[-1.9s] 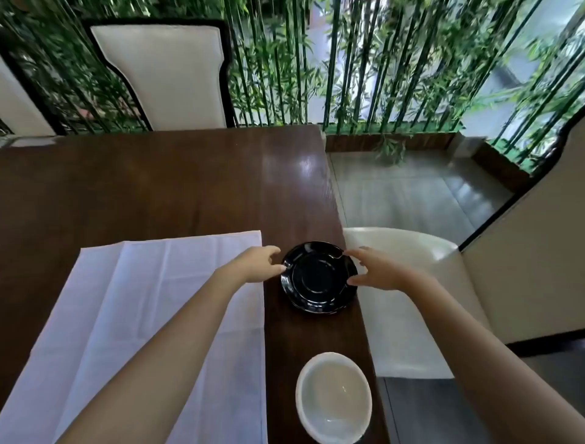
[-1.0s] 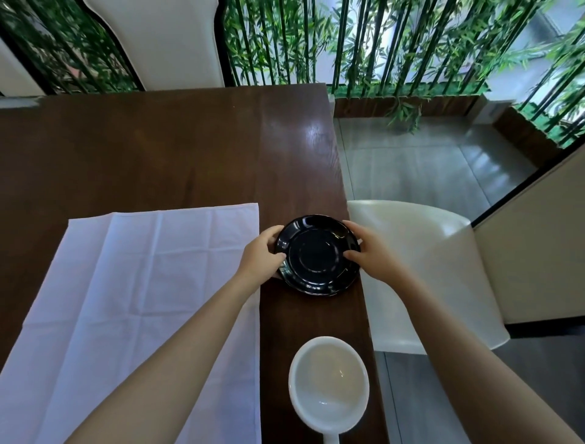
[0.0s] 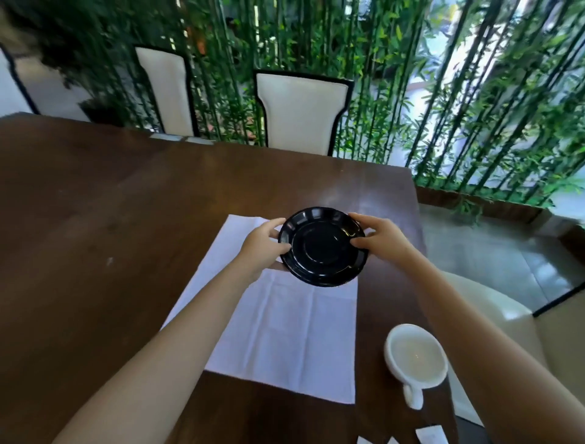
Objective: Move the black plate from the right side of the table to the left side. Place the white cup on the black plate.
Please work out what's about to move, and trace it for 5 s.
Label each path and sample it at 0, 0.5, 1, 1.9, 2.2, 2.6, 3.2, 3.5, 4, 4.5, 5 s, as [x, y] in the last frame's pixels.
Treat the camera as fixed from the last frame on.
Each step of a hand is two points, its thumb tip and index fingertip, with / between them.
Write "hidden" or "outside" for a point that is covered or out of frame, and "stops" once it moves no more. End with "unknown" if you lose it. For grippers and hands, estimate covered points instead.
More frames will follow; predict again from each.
black plate: [323, 246] [160, 312] [109, 395] [119, 396] [112, 406] stops
left hand: [291, 246]/[296, 221] [120, 326]/[115, 294] [68, 425]/[64, 387] [72, 414]/[61, 383] [75, 385]/[75, 366] [186, 370]/[197, 344] [358, 363]/[355, 340] [377, 366]/[374, 340] [381, 363]/[391, 326] [396, 377]/[408, 330] [408, 372]/[402, 322]
right hand: [356, 242]/[342, 214] [208, 290]/[185, 266] [150, 364]/[128, 341] [153, 365]/[153, 340] [171, 369]/[180, 350] [265, 361]/[270, 354] [428, 387]/[429, 384] [445, 404]/[451, 406] [411, 396]/[427, 391] [406, 392]/[404, 396] [429, 378]/[418, 388]

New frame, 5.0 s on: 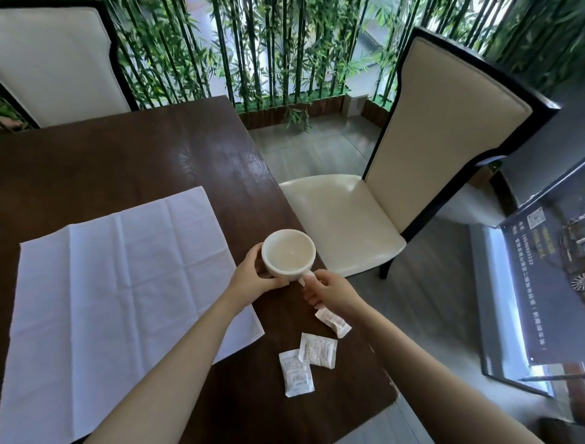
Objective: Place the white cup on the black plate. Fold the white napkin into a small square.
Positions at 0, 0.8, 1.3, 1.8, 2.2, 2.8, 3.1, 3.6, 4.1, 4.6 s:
white cup: [289, 255] [151, 287] outside outside outside outside outside outside outside outside
left hand: [290, 280]/[270, 243] [177, 313]/[116, 289] outside outside outside outside outside outside outside [229, 355]/[211, 328]
right hand: [305, 274]/[302, 287] [192, 292]/[199, 300] outside outside outside outside outside outside [178, 365]/[171, 342] [247, 317]/[244, 289]

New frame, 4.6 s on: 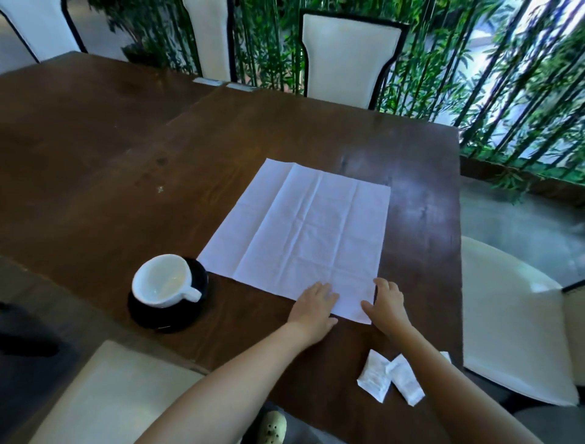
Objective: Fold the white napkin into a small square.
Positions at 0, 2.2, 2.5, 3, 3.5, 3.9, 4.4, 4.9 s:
white cloth napkin: [304, 234] [263, 223] [260, 226] [264, 224] [310, 227] [314, 231] [313, 228] [320, 235]
left hand: [335, 314]/[335, 287] [201, 233]/[187, 229] [236, 233]/[227, 209] [281, 265]/[268, 243] [296, 275]/[298, 251] [300, 255]/[293, 236] [287, 263]/[259, 246] [272, 288]/[266, 276]
right hand: [364, 302]/[375, 281] [250, 169]/[248, 172] [285, 171]/[292, 167] [312, 195]/[312, 183] [365, 224]/[374, 215] [306, 258]/[299, 240] [333, 250]/[328, 230] [387, 245]/[372, 226]

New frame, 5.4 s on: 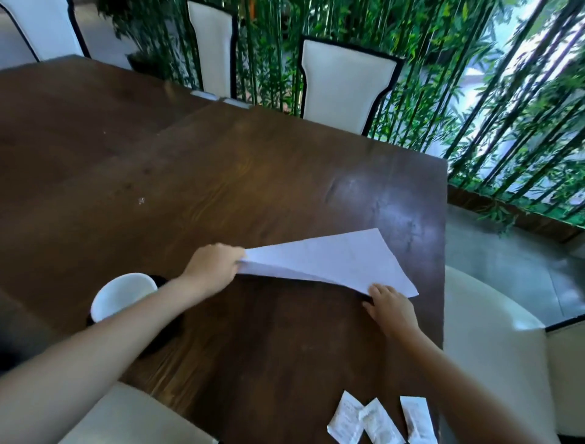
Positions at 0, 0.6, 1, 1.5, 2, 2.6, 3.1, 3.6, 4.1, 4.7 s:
white cloth napkin: [329, 260] [329, 240] [320, 258] [307, 236] [305, 249] [304, 252] stops
left hand: [239, 259]/[238, 266] [236, 167]/[235, 172] [224, 209]/[217, 214] [231, 205]/[231, 205] [219, 220]/[224, 225] [221, 252]/[229, 244] [254, 240]/[250, 226] [254, 243]/[244, 227] [280, 236]/[271, 218] [266, 246]/[250, 228]
right hand: [366, 301]/[371, 294] [437, 249]/[440, 262] [417, 236]/[420, 246] [387, 211]/[388, 215] [389, 243]/[386, 243] [380, 277]/[376, 272] [265, 248]/[269, 232] [337, 255]/[339, 238] [356, 254]/[362, 239] [356, 255]/[362, 239]

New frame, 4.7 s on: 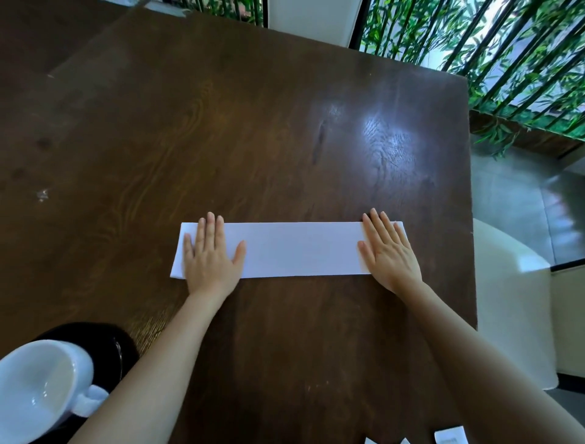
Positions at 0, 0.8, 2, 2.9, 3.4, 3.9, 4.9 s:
white cloth napkin: [292, 249] [296, 249] [327, 227] [366, 171] [332, 303] [324, 317] [323, 312]
left hand: [240, 242]/[214, 218] [297, 265]/[281, 228] [309, 163]/[318, 169] [348, 114]/[359, 117] [304, 350]/[312, 334] [287, 366]/[302, 351] [286, 378]/[300, 361]
right hand: [362, 240]/[367, 214] [312, 229]/[315, 218] [358, 144]/[350, 96] [418, 135]/[426, 142] [362, 350]/[355, 345] [356, 318]/[353, 315] [363, 259]/[364, 245]

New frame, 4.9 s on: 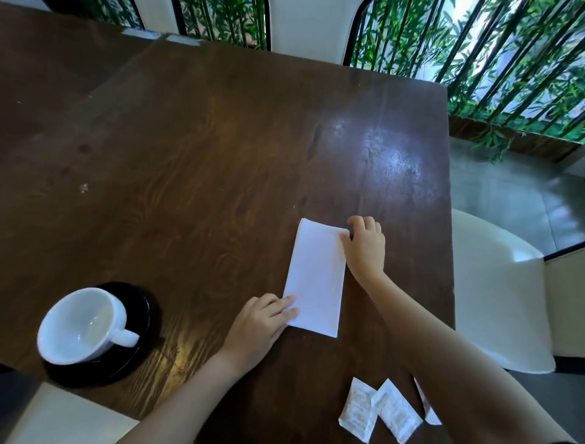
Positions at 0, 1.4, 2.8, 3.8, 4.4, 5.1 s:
white cloth napkin: [316, 276] [324, 248] [323, 246] [312, 251] [243, 332] [208, 358]
left hand: [285, 329]/[296, 314] [316, 219]/[318, 215] [296, 232]/[291, 221] [290, 244]/[289, 234] [204, 345]/[214, 338] [172, 383]/[166, 353]
right hand: [351, 233]/[352, 222] [352, 232]/[346, 230] [360, 247]/[356, 246] [335, 241]/[326, 248] [252, 293]/[245, 292] [249, 315]/[245, 307]

